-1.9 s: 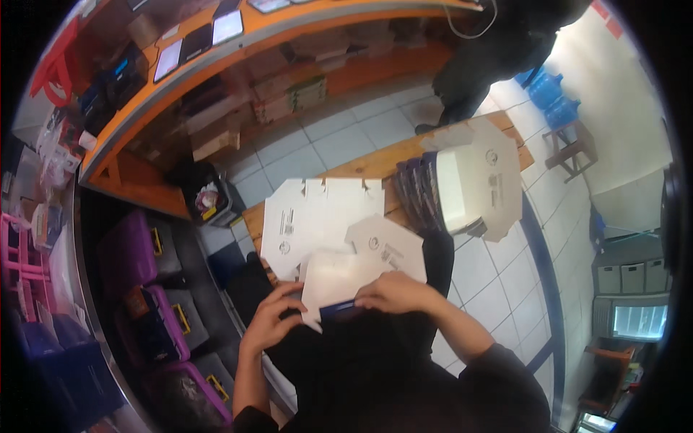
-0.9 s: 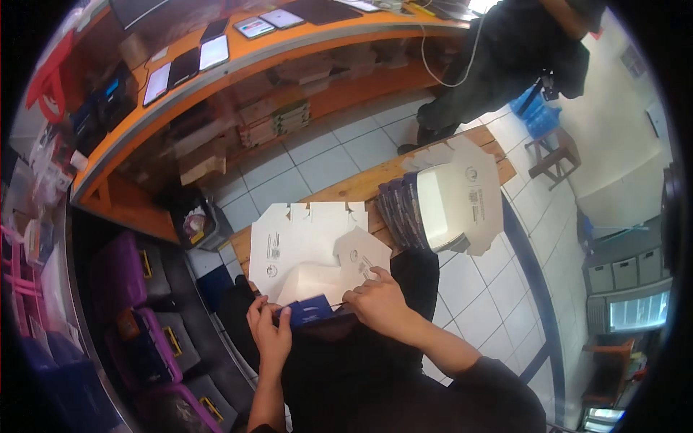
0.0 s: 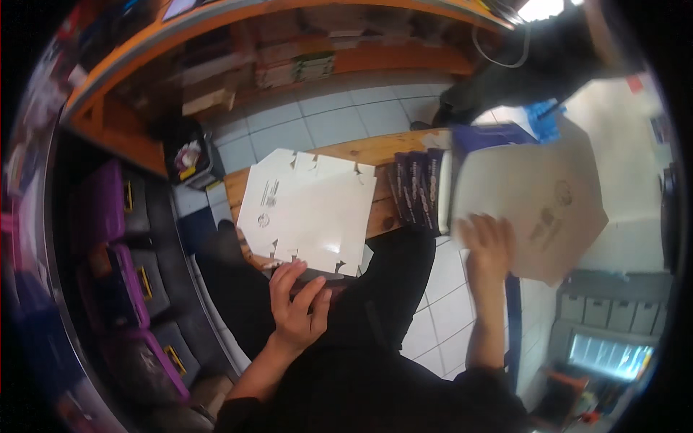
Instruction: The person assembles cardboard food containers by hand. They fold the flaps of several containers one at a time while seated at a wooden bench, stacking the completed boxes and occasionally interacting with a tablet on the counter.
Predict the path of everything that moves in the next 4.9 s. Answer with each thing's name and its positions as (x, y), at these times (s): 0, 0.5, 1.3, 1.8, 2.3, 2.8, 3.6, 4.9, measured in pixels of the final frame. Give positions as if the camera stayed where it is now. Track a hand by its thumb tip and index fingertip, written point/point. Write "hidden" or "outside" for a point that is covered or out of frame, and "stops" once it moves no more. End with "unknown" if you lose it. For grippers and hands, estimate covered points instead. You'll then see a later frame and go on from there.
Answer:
blue and white cardboard food box: (520, 200) (488, 186) (447, 175) stops
blue and white cardboard food box: (309, 211) (309, 211) (309, 211) (309, 211) (305, 209) (308, 217) (294, 235) (327, 229)
left hand: (326, 292)/(322, 280) (350, 297)/(348, 290) (313, 282)/(311, 275) (308, 291)/(307, 284) (314, 289)/(314, 281) (313, 296)/(314, 288) (305, 253)/(306, 244) (307, 265)/(307, 255)
right hand: (474, 245)/(465, 226) (474, 242)/(466, 238) (387, 255)/(395, 238) (323, 262)/(322, 243) (324, 257)/(328, 248) (324, 265)/(330, 251) (330, 264)/(322, 247) (370, 250)/(368, 235)

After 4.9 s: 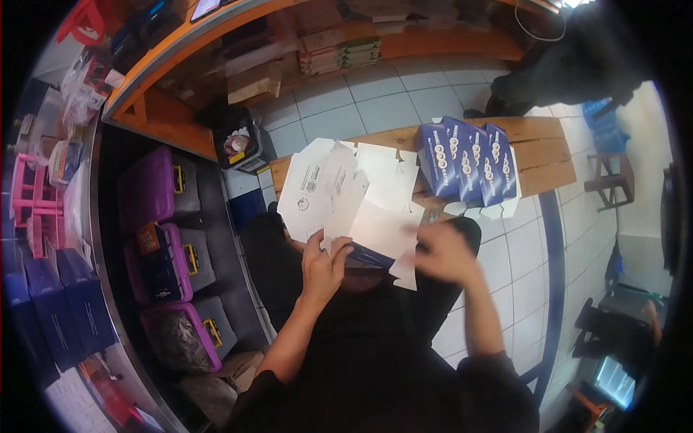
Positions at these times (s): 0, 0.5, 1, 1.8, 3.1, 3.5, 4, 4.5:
blue and white cardboard food box: (363, 216) (380, 209) (370, 229) (392, 215) (376, 250) (393, 250) (377, 244) (370, 234)
left hand: (347, 250)/(348, 240) (344, 242)/(345, 228) (327, 233)/(312, 222) (357, 255)/(350, 244) (336, 290)/(289, 226) (330, 278)/(343, 263) (321, 271)/(322, 248) (321, 254)/(315, 243)
right hand: (413, 240)/(414, 224) (379, 265)/(377, 259) (386, 258)/(390, 252) (368, 264)/(371, 261) (338, 247)/(322, 251) (368, 237)/(350, 228) (364, 299)/(356, 291) (353, 264)/(360, 264)

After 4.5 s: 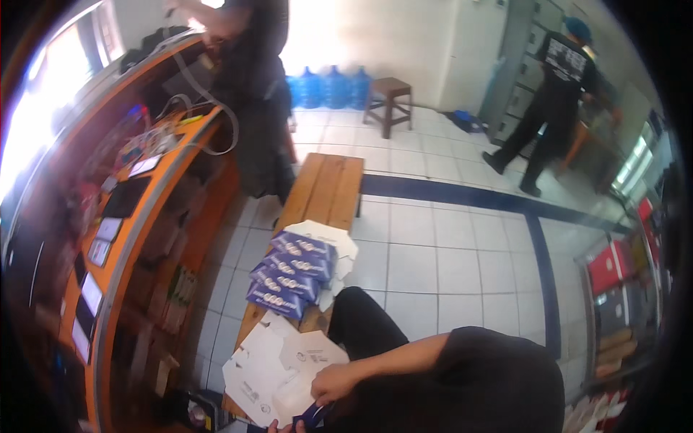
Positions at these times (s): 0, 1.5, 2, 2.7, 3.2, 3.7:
blue and white cardboard food box: (303, 384) (288, 376) (287, 244) (321, 238) stops
blue and white cardboard food box: (258, 363) (258, 363) (258, 363) (258, 363) (258, 363) (267, 375)
left hand: (301, 422)/(291, 421) (324, 414)/(321, 416) (329, 410)/(313, 408) (320, 412)/(308, 407) (318, 406)/(312, 402) (327, 418)/(323, 415)
right hand: (320, 406)/(326, 400) (335, 402)/(331, 398) (329, 312)/(331, 298) (327, 233)/(339, 243) (322, 395)/(307, 381) (319, 388)/(322, 383)

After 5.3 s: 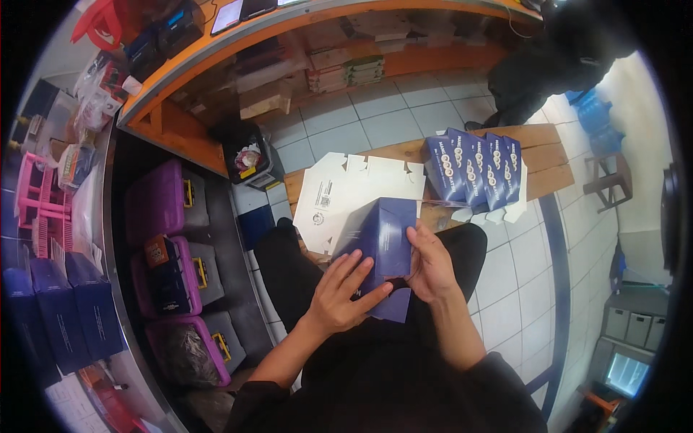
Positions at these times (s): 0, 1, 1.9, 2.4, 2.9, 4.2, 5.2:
blue and white cardboard food box: (379, 247) (403, 247) (386, 252) (381, 251) (389, 251) (280, 223) (345, 212)
blue and white cardboard food box: (346, 186) (346, 186) (346, 186) (346, 186) (346, 186) (346, 186) (412, 220)
left hand: (384, 305)/(390, 283) (379, 287)/(355, 251) (350, 279)/(362, 267) (349, 282)/(341, 274) (350, 291)/(345, 280) (303, 263)/(296, 261) (355, 260)/(348, 243)
right hand: (411, 228)/(395, 221) (388, 261)/(375, 257) (393, 315)/(376, 291) (386, 288)/(387, 289) (378, 302)/(384, 295) (376, 260)/(380, 240) (423, 261)/(421, 254)

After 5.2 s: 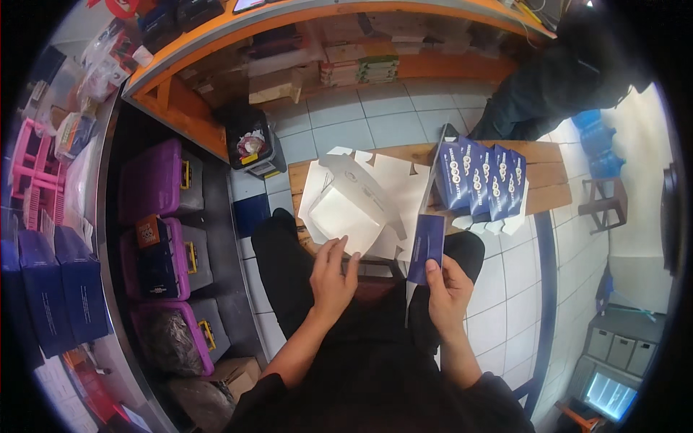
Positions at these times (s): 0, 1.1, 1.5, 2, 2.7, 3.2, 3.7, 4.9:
blue and white cardboard food box: (349, 208) (387, 209) stops
blue and white cardboard food box: (429, 222) (393, 307) (391, 275) (464, 263) (435, 290) (346, 304) (379, 274) (384, 302)
left hand: (356, 258)/(350, 240) (372, 280)/(366, 273) (377, 309)/(375, 305) (409, 357)/(424, 336) (382, 305)/(383, 283) (271, 290)/(310, 257) (308, 317)/(329, 308) (340, 343)/(333, 335)
right hand: (428, 265)/(425, 257) (404, 312)/(390, 300) (402, 327)/(389, 311) (501, 264)/(489, 243) (407, 287)/(396, 267) (335, 335)/(314, 324) (369, 345)/(352, 310) (378, 361)/(375, 348)

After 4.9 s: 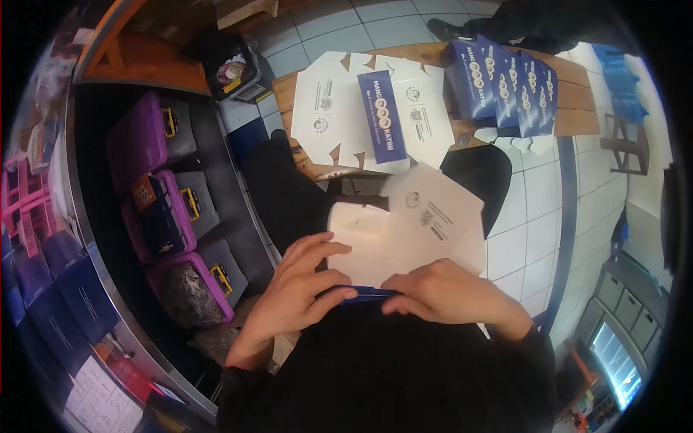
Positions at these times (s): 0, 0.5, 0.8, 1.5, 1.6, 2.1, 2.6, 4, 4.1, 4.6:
blue and white cardboard food box: (398, 115) (398, 115) (398, 115) (355, 87) (360, 121) (364, 106) (364, 106) (375, 157) (372, 154) (383, 162)
blue and white cardboard food box: (401, 240) (395, 225) (389, 219) (240, 190) (260, 187) (369, 173) (408, 216) (372, 137) (369, 133) (379, 132)
left hand: (349, 290)/(341, 281) (340, 252)/(333, 253) (365, 276)/(355, 273) (244, 264)/(241, 257) (290, 240)/(274, 237) (415, 247)/(403, 225) (364, 220)/(342, 185) (329, 145)/(329, 135) (324, 145)/(329, 137) (346, 148)/(346, 143)
right hand: (394, 310)/(391, 293) (423, 255)/(430, 249) (412, 269)/(416, 268) (366, 155)/(356, 136) (381, 173)/(367, 158) (434, 193)/(437, 164) (461, 191)/(456, 172) (414, 125)/(415, 116) (412, 123)/(420, 116) (407, 138)/(412, 140)

